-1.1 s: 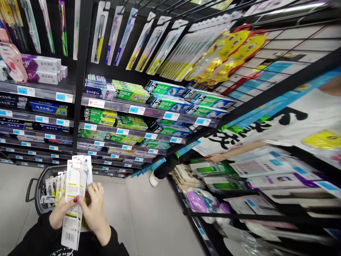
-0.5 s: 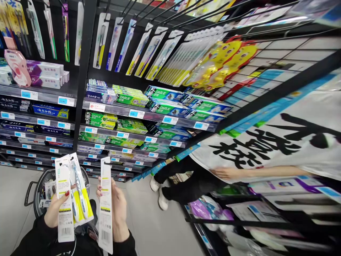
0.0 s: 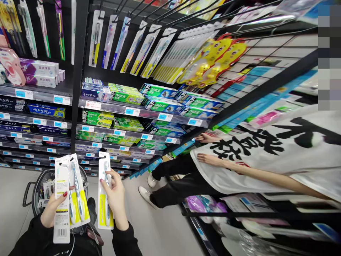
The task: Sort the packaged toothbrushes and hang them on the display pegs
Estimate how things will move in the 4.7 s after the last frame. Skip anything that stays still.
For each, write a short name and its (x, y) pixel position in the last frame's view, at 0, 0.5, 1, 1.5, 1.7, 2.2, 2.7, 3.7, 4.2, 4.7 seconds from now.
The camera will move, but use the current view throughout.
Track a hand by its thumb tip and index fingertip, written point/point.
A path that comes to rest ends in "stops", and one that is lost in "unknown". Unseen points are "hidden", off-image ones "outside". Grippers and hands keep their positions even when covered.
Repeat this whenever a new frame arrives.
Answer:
stack of packaged toothbrushes: (78, 192) (81, 195) (79, 196) (76, 196) (70, 195) (60, 198) (73, 194) (73, 189) (77, 192) (71, 188)
white and yellow toothbrush pack: (106, 191) (92, 196) (88, 195) (85, 193) (78, 191) (71, 186) (82, 186) hidden hidden hidden
white and yellow toothbrush pack: (62, 200) (67, 205) (67, 206) (65, 208) (59, 206) (81, 187) (96, 178) (84, 183) (82, 188) (75, 185)
left hand: (67, 193)/(72, 186) (72, 201)/(78, 194) (71, 204)/(78, 189) (71, 203)/(75, 189) (58, 200)/(68, 193) (65, 197)/(63, 188) (76, 193)/(73, 185) (83, 189)/(64, 178) (89, 196)/(69, 178) (80, 188)/(65, 177)
right hand: (103, 179)/(105, 172) (92, 186)/(91, 184) (85, 193)/(84, 182) (69, 192)/(72, 194) (63, 187)/(60, 188) (80, 166)/(74, 167) (88, 166)/(86, 159) (77, 174)/(81, 162) (73, 185)/(75, 171) (71, 183)/(70, 172)

